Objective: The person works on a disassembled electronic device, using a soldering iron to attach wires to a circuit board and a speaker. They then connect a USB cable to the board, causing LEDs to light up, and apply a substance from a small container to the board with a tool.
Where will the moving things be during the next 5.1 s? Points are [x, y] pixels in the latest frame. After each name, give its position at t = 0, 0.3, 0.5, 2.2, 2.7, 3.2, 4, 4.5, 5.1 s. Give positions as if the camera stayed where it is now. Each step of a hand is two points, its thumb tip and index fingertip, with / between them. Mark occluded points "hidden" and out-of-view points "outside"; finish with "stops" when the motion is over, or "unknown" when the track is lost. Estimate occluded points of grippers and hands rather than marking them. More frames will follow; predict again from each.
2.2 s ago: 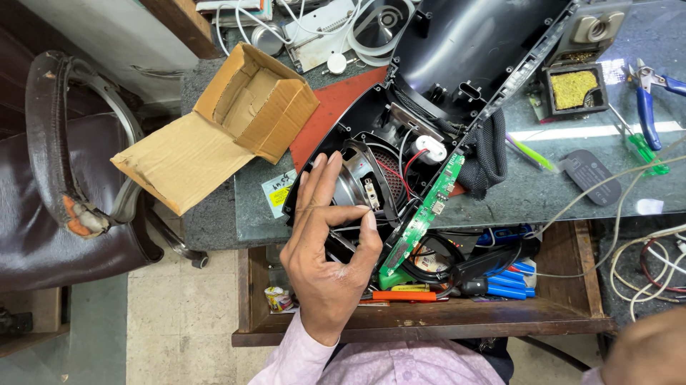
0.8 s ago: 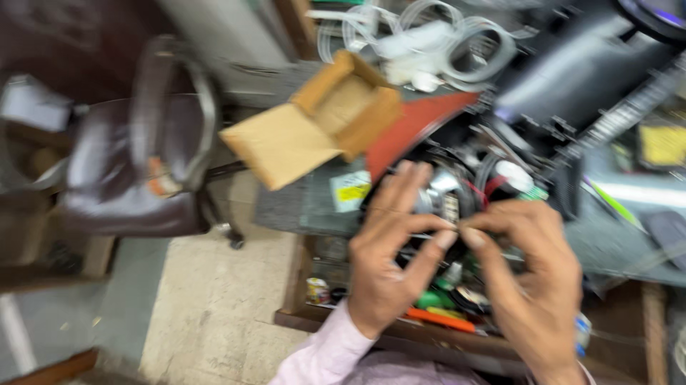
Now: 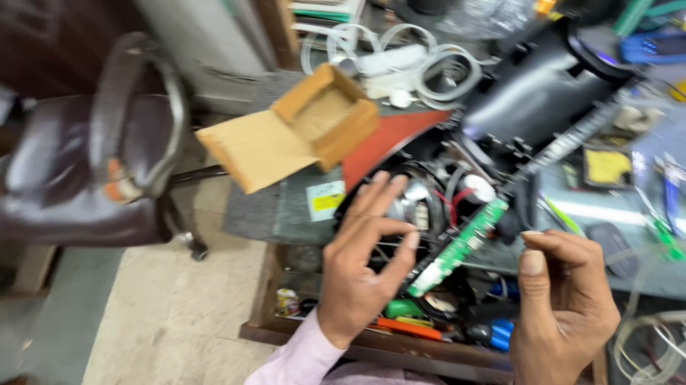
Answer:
black soldering iron: hidden hidden hidden hidden outside outside [510, 318] [442, 292] [438, 286]
round metal speaker driver: [413, 205] [412, 200] [410, 204] hidden [391, 218] [404, 216] [389, 202] [387, 195] [387, 194]
thin solder wire: hidden [385, 218] hidden hidden hidden hidden [368, 217] [367, 210] [366, 210]
right hand: [530, 250]/[535, 237] [632, 288]/[640, 283] outside outside outside outside [506, 328]/[523, 320] [424, 275]/[448, 268] [422, 264]/[437, 258]

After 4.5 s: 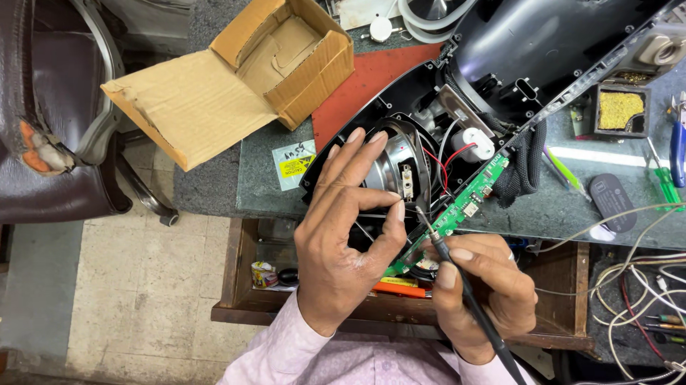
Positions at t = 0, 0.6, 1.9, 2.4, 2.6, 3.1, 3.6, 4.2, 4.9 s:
black soldering iron: [463, 283] [457, 275] [446, 278] [447, 278] [446, 278] [448, 278] [450, 279] [458, 285] [446, 282]
right hand: [440, 261]/[470, 254] [436, 248]/[456, 241] [419, 251]/[442, 243] [421, 252]/[444, 244] [419, 250]/[443, 244] [421, 251]/[445, 245] [421, 250]/[446, 246] [429, 256]/[455, 248] [419, 252]/[444, 246]

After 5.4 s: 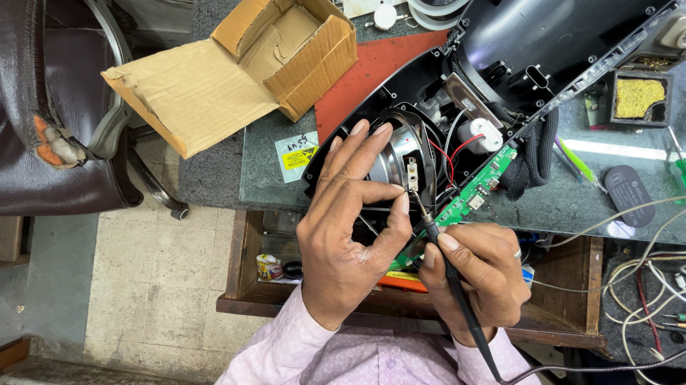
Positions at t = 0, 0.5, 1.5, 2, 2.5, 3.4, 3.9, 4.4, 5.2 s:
black soldering iron: [451, 276] [451, 275] [451, 274] [475, 284] [506, 278] [562, 265] [507, 192] [499, 253] [519, 241]
red speaker wire: [441, 152] [441, 152] [441, 152] [441, 152] [441, 152] [441, 152] [435, 149] [421, 189] [419, 185]
left hand: [404, 199]/[393, 195] [403, 200]/[392, 195] [403, 198]/[389, 195] [401, 196]/[389, 195] [402, 198]/[391, 196] [402, 197]/[392, 195] [404, 201]/[391, 190] [414, 204]/[400, 181] [412, 195]/[406, 183]
right hand: [423, 247]/[447, 240] [423, 246]/[447, 239] [424, 246]/[448, 239] [459, 265]/[497, 259] [490, 260]/[534, 259] [537, 227]/[539, 227] [454, 163]/[478, 155] [434, 204]/[475, 213] [442, 193]/[482, 192]

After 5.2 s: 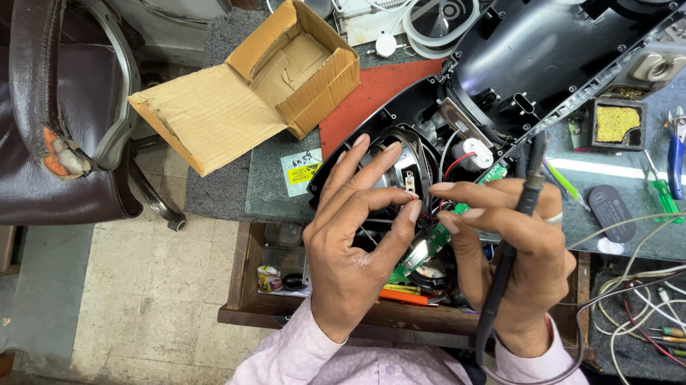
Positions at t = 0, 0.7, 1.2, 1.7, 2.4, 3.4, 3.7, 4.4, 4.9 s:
black soldering iron: [508, 251] [488, 200] [484, 208] [519, 234] [503, 267] stops
red speaker wire: [418, 200] [411, 194] [414, 195] [425, 210] [431, 215] stops
left hand: [412, 210]/[407, 199] [411, 211]/[402, 198] [409, 208]/[403, 197] [409, 197]/[400, 196] [421, 201]/[404, 203] stops
right hand: [440, 208]/[475, 208] [430, 184]/[459, 184] [433, 187]/[457, 193] [490, 209]/[488, 173] [459, 225]/[471, 209] [453, 222]/[467, 208] [455, 219]/[467, 206] [450, 218]/[465, 205] [448, 218]/[464, 204]

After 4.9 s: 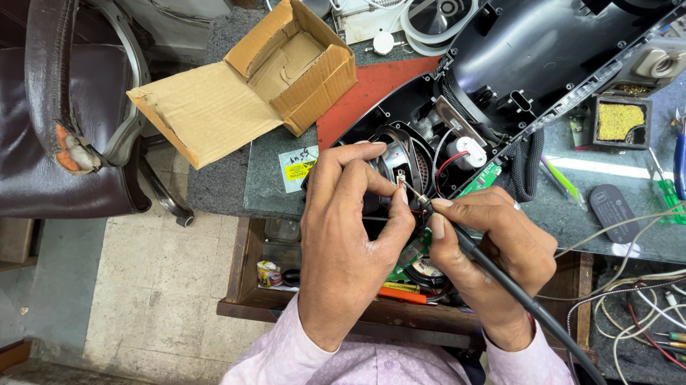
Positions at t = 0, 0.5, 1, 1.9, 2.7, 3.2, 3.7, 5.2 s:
black soldering iron: [488, 263] [533, 267] [643, 270] outside stops
round metal speaker driver: [390, 169] [389, 171] [391, 176] [377, 202] [382, 207] [385, 199] [376, 193] [403, 173]
red speaker wire: [417, 212] [420, 212] [418, 224] [400, 201] stops
red test probe with grey lead: hidden hidden hidden hidden [483, 317] [354, 304] [389, 228] [396, 184]
black test probe with grey lead: hidden hidden hidden hidden hidden [364, 350] [407, 232] [416, 217]
left hand: [405, 197]/[384, 193] [402, 201]/[383, 196] [404, 220]/[391, 211] [343, 227]/[356, 202] [342, 222]/[359, 209] [362, 210]/[372, 195] [377, 230]/[380, 204] [388, 189]/[394, 169]
right hand: [431, 214]/[446, 200] [501, 219]/[520, 214] [613, 204]/[630, 202] [583, 235]/[610, 223] [498, 301]/[503, 306] [372, 356]/[357, 339] [436, 231]/[444, 215] [421, 232]/[438, 217]

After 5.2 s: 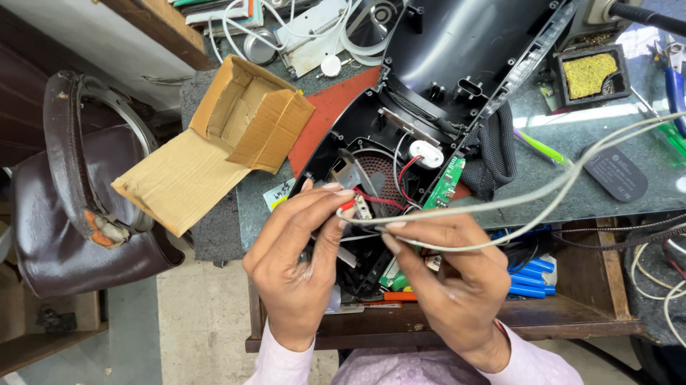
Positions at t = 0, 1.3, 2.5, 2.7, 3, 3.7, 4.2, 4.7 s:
round metal speaker driver: [352, 192] [379, 165] [379, 175] [380, 182] [357, 193] [343, 220] [341, 211] [352, 208]
red speaker wire: [384, 201] [384, 201] [384, 201] [384, 201] [384, 201] [379, 206] [380, 221] [345, 224]
red test probe with grey lead: [347, 204] [358, 187] [357, 190] [357, 195] [379, 244] hidden hidden hidden
black test probe with grey lead: [382, 229] [400, 207] [403, 231] [441, 280] [537, 306] hidden hidden hidden
left hand: [342, 211]/[340, 191] [359, 188]/[359, 172] [358, 192]/[354, 176] [359, 196]/[353, 182] [379, 247]/[382, 227] [348, 248]/[338, 237] [355, 243]/[347, 232] [355, 239]/[345, 226]
right hand: [392, 242]/[400, 225] [396, 223]/[405, 212] [398, 251]/[417, 232] [428, 280]/[455, 270] [533, 307]/[543, 302] [384, 241]/[391, 227] [372, 250]/[376, 243] [384, 253]/[399, 239]

